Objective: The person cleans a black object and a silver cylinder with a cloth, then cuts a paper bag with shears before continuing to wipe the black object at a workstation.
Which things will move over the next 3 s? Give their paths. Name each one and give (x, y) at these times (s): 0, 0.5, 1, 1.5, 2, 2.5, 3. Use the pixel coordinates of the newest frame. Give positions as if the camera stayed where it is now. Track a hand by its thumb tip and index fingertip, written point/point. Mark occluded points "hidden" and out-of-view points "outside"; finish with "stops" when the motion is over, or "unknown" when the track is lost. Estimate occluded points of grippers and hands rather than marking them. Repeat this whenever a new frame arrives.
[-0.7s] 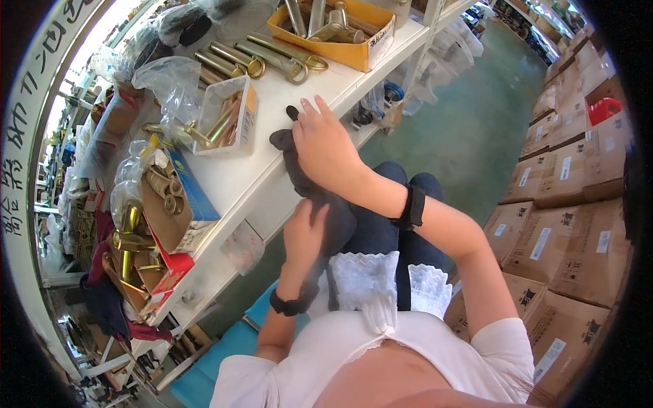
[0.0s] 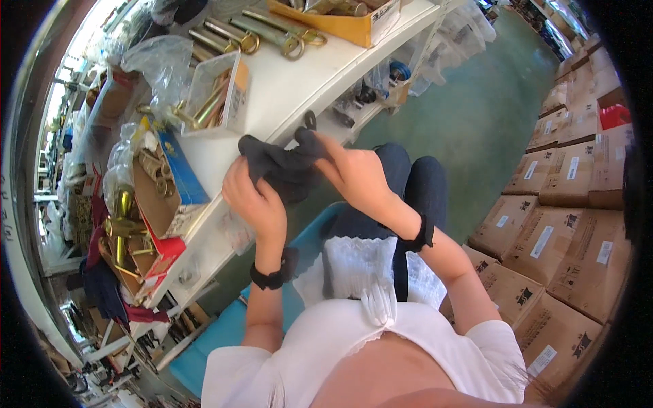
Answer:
dark gray cloth: (284, 166) (336, 121) (253, 164) (252, 162) (243, 162) (266, 161) (336, 90)
blue cardboard box of metal parts: (168, 182) (168, 182) (168, 182) (158, 171) (152, 172) (160, 170) (166, 178)
left hand: (255, 176)/(247, 157) (305, 162)/(296, 139) (271, 201)/(256, 194) (186, 192)/(177, 200) (153, 177)/(144, 179) (185, 192)/(175, 195) (336, 194)/(343, 177)
right hand: (318, 163)/(317, 133) (374, 114)/(375, 76) (253, 192)/(222, 169) (257, 185)/(234, 153) (217, 208)/(194, 187) (277, 184)/(250, 184) (349, 100)/(322, 73)

